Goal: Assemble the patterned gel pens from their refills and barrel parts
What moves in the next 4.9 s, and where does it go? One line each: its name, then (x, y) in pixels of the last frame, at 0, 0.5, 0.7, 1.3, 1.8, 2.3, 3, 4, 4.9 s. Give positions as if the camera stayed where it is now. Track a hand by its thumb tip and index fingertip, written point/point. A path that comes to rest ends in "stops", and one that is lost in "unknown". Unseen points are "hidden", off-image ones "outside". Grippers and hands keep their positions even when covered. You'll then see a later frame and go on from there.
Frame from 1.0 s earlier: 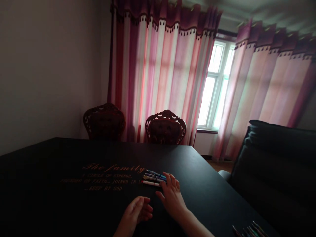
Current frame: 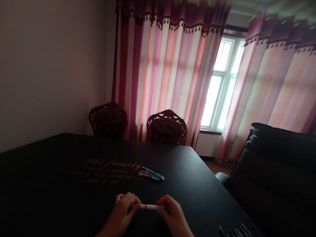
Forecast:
white pen barrel with red end: (153, 207) (154, 208) (152, 207) (158, 193) (162, 200) (155, 209) (143, 222) (156, 204) (148, 214)
white pen upper barrel piece: (141, 206) (141, 204) (140, 202) (132, 192) (135, 208) (132, 212) (126, 210) (137, 214) hidden
thin dark gel refill: hidden hidden hidden (146, 193) (152, 201) (144, 205) hidden (144, 200) hidden
left hand: (143, 204)/(142, 210) (143, 203)/(143, 207) (142, 203)/(141, 204) (136, 193)/(135, 195) (140, 211)/(139, 210) (137, 213)/(136, 211) (132, 214)/(130, 211) (139, 217)/(140, 216) (144, 217)/(143, 215)
right hand: (158, 203)/(158, 209) (159, 205)/(158, 208) (157, 206)/(156, 207) (162, 193)/(163, 197) (166, 196)/(167, 199) (161, 212)/(158, 207) (146, 224)/(144, 221) (161, 205)/(159, 205) (151, 215)/(150, 217)

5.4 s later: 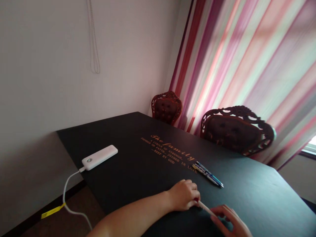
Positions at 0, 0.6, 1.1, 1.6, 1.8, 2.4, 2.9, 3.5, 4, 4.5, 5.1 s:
white pen barrel with red end: (208, 211) (263, 215) (257, 221) (261, 236) (261, 235) (270, 234) (228, 215) (232, 209) stops
white pen upper barrel piece: hidden hidden hidden hidden hidden hidden hidden (181, 188) (187, 180) hidden hidden
thin dark gel refill: hidden (225, 207) (228, 200) (217, 189) (220, 195) (217, 189) (217, 192) (219, 198) stops
tiny metal pen spring: hidden hidden hidden (216, 211) (198, 209) stops
left hand: (200, 208)/(198, 203) (199, 202)/(200, 204) (203, 199)/(201, 203) (197, 188)/(195, 193) (199, 189)/(200, 192) (193, 188)/(194, 193) (193, 189)/(195, 192) (189, 186)/(190, 185) (190, 179)/(187, 185) (192, 199)/(190, 198) (206, 198)/(201, 197)
right hand: (214, 218)/(213, 212) (248, 208)/(244, 212) (237, 206)/(233, 213) (226, 208)/(214, 205) (229, 206)/(217, 206) (238, 206)/(233, 216) (219, 219)/(218, 215) (216, 210)/(211, 193) (221, 207)/(212, 200) (224, 199)/(216, 195) (211, 200)/(209, 201)

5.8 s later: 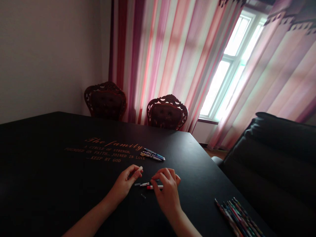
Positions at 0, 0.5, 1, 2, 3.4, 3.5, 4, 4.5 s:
white pen upper barrel piece: (140, 169) (141, 178) (141, 177) (136, 167) hidden hidden hidden hidden
thin dark gel refill: (145, 183) (145, 183) (145, 183) (145, 175) (151, 177) (153, 178) (144, 161) (147, 162)
left hand: (142, 171)/(143, 175) (142, 178)/(141, 183) (143, 178)/(143, 183) (139, 169)/(140, 170) (137, 179)/(140, 179) (139, 182)/(142, 181) (140, 170)/(138, 168) (140, 171)/(140, 169)
right hand: (154, 181)/(153, 180) (151, 184)/(151, 187) (145, 189)/(145, 187) (158, 174)/(154, 171) (155, 181)/(154, 181) (154, 180)/(154, 181) (148, 188)/(150, 187) (165, 172)/(160, 166)

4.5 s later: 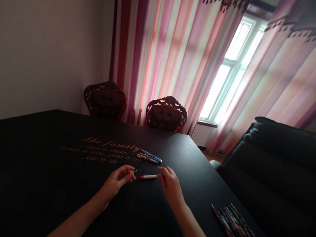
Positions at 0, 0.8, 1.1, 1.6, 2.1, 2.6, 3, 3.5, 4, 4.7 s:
white pen barrel with red end: (149, 177) (149, 177) (149, 177) (149, 177) (149, 177) (149, 177) (149, 177) (143, 162) (153, 170) (162, 170)
thin dark gel refill: (140, 165) (143, 168) (149, 176) (149, 176) (147, 174) (149, 179) (149, 176) (137, 165) (141, 169) (145, 175)
left hand: (135, 174)/(135, 172) (137, 176)/(138, 176) (142, 185)/(143, 182) (144, 186)/(145, 183) (142, 183)/(142, 185) (144, 186)/(144, 190) (142, 184)/(143, 185) (133, 172)/(135, 172) (134, 175)/(136, 175) (136, 181)/(138, 179)
right hand: (161, 175)/(156, 169) (157, 176)/(155, 172) (154, 174)/(151, 174) (153, 175)/(151, 174) (160, 170)/(158, 169) (162, 169)/(161, 167) (163, 167)/(158, 163) (151, 170)/(151, 161) (160, 171)/(158, 172) (169, 169)/(165, 169)

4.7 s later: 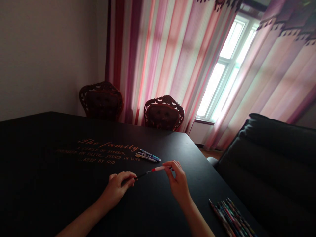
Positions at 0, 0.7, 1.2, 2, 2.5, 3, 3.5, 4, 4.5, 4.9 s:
white pen barrel with red end: (159, 169) (149, 176) (146, 181) (147, 180) (147, 182) (150, 176) (153, 173) (151, 173) (150, 175) (149, 175)
white pen upper barrel piece: hidden hidden hidden hidden hidden (135, 176) (137, 170) (136, 171) stops
thin dark gel refill: (144, 174) (135, 182) hidden hidden hidden hidden hidden hidden hidden hidden
left hand: (135, 180)/(137, 178) (139, 185)/(139, 180) (138, 186)/(139, 185) (137, 184)/(138, 183) (137, 187)/(138, 184) (136, 178)/(137, 177) (127, 165)/(136, 167) (130, 169)/(135, 168) (133, 171)/(133, 172) (133, 169)/(131, 175)
right hand: (167, 167)/(164, 167) (157, 176)/(154, 173) (152, 177)/(152, 183) (149, 181)/(150, 184) (148, 184)/(149, 183) (154, 177)/(154, 177) (155, 174)/(156, 174) (156, 174)/(156, 175) (154, 176)/(154, 178) (153, 177)/(154, 178)

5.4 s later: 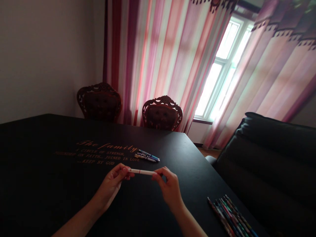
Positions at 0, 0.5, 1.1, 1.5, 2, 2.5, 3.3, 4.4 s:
white pen barrel with red end: (147, 172) (147, 172) (146, 173) (145, 172) (146, 173) (145, 176) outside (213, 214)
white pen upper barrel piece: (134, 170) (132, 169) (132, 171) (131, 169) (130, 170) (130, 171) (218, 215) (209, 207)
patterned gel pen with tan end: (146, 157) (146, 157) (146, 157) (146, 157) (146, 157) (146, 157) (146, 157) (142, 164)
left hand: (130, 168)/(129, 172) (124, 163)/(134, 164) (128, 167)/(134, 167) (129, 167)/(132, 166) (125, 165)/(132, 167) (125, 165)/(133, 167) (137, 176)/(139, 175) (140, 183)/(141, 181)
right hand: (154, 173)/(153, 178) (153, 174)/(152, 174) (152, 176)/(152, 176) (150, 178)/(151, 168) (152, 176)/(152, 175) (150, 178)/(149, 179) outside (151, 168)/(149, 163)

